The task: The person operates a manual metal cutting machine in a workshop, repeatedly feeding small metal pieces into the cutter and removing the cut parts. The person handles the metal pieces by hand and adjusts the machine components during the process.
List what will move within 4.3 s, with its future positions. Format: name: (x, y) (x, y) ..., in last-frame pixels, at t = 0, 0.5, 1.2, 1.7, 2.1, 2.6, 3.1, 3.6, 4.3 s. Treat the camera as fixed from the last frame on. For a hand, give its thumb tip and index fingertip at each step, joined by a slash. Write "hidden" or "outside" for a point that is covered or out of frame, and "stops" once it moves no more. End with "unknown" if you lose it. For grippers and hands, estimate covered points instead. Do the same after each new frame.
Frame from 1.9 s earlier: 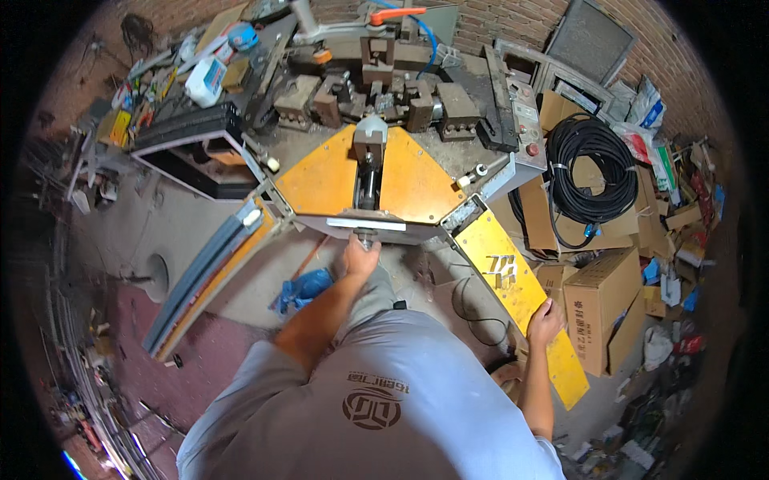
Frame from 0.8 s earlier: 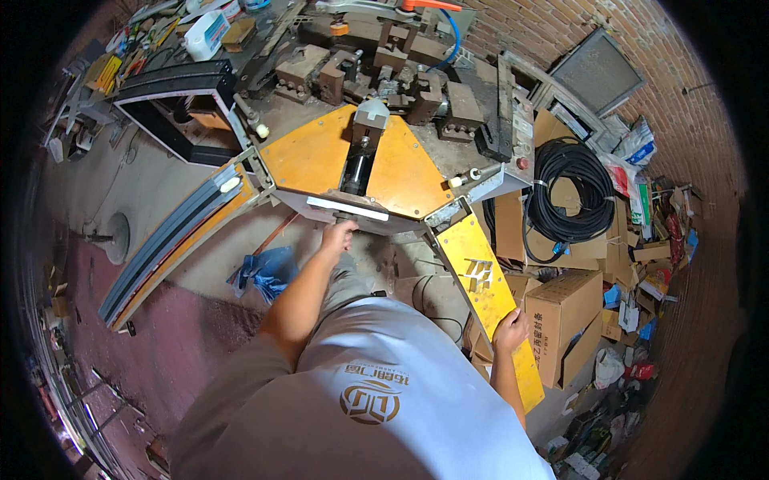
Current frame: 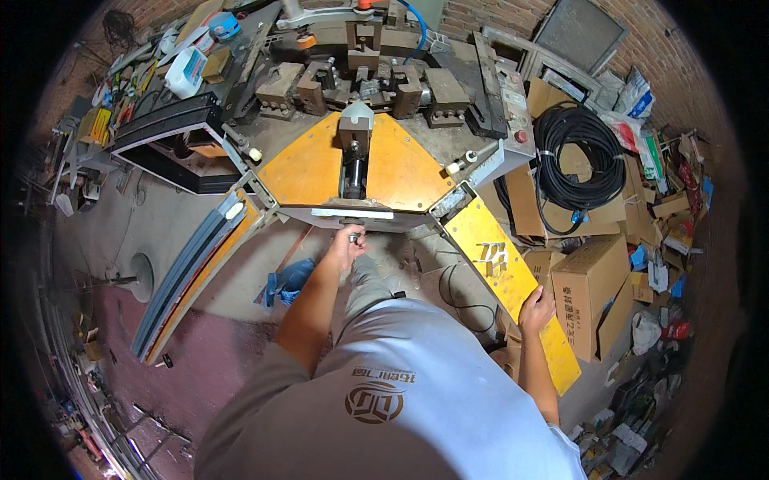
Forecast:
left hand: (364, 227)/(370, 232) (358, 228)/(352, 230) (366, 230)/(359, 230) (368, 230)/(361, 233) (359, 232)/(347, 232) (357, 227)/(356, 228) (352, 228)/(346, 229) (360, 228)/(362, 230) (356, 227)/(353, 224)

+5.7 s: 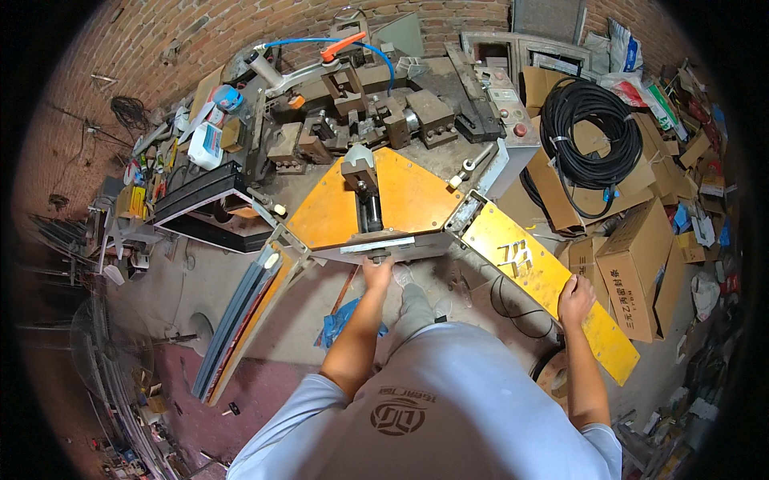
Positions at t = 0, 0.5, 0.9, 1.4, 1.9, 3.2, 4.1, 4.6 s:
left hand: (386, 259)/(377, 255) (388, 257)/(388, 260) (391, 259)/(393, 259) (390, 261)/(384, 256) (391, 257)/(387, 254) (393, 260)/(395, 259) (388, 261)/(377, 257) (395, 260)/(391, 253)

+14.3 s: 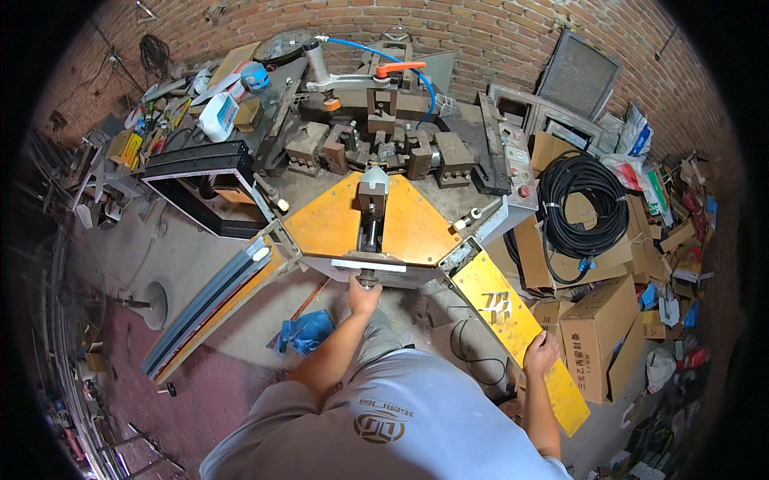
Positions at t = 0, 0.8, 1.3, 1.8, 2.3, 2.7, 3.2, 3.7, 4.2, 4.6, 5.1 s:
aluminium corner bracket: (496, 304) (496, 304) (496, 304) (496, 304) (496, 304) (496, 304) (496, 304) (480, 295) (401, 175) (383, 164) (380, 162)
left hand: (373, 285)/(363, 277) (376, 285)/(363, 278) (377, 285)/(372, 284) (377, 290)/(359, 286) (378, 290)/(369, 286) (373, 286)/(370, 291) (381, 310)/(378, 309) (372, 304)/(366, 300) (354, 214)/(353, 212) (370, 187)/(370, 182) (372, 179)/(373, 176)
right hand: (543, 335)/(544, 335) (543, 335)/(543, 336) (543, 334)/(543, 336) (543, 334)/(542, 337) (543, 334)/(543, 335) (543, 335)/(543, 336) (520, 325)/(530, 319) (479, 306)/(486, 297) (403, 190)/(409, 179) (388, 171)/(393, 162) (390, 181)/(393, 167)

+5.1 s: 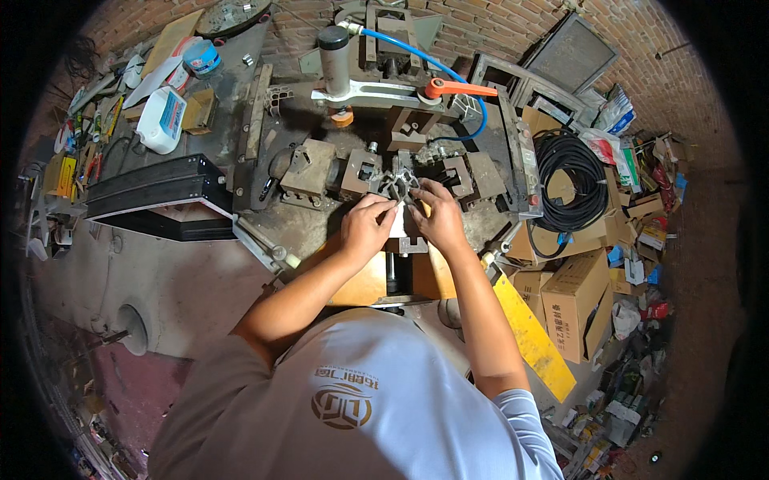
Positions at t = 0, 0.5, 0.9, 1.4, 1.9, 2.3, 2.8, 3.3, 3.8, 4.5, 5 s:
left hand: (394, 210)/(393, 204) (394, 214)/(392, 206) (375, 239)/(373, 235) (376, 285)/(353, 230) (369, 269)/(347, 222) (356, 239)/(347, 211) (358, 239)/(350, 214) (357, 239)/(350, 232) stops
right hand: (413, 208)/(414, 191) (418, 208)/(419, 190) (435, 290)/(437, 294) (401, 312)/(391, 315) (394, 318)/(384, 315) (389, 315)/(381, 313) (397, 312)/(383, 311) (401, 315)/(384, 314) stops

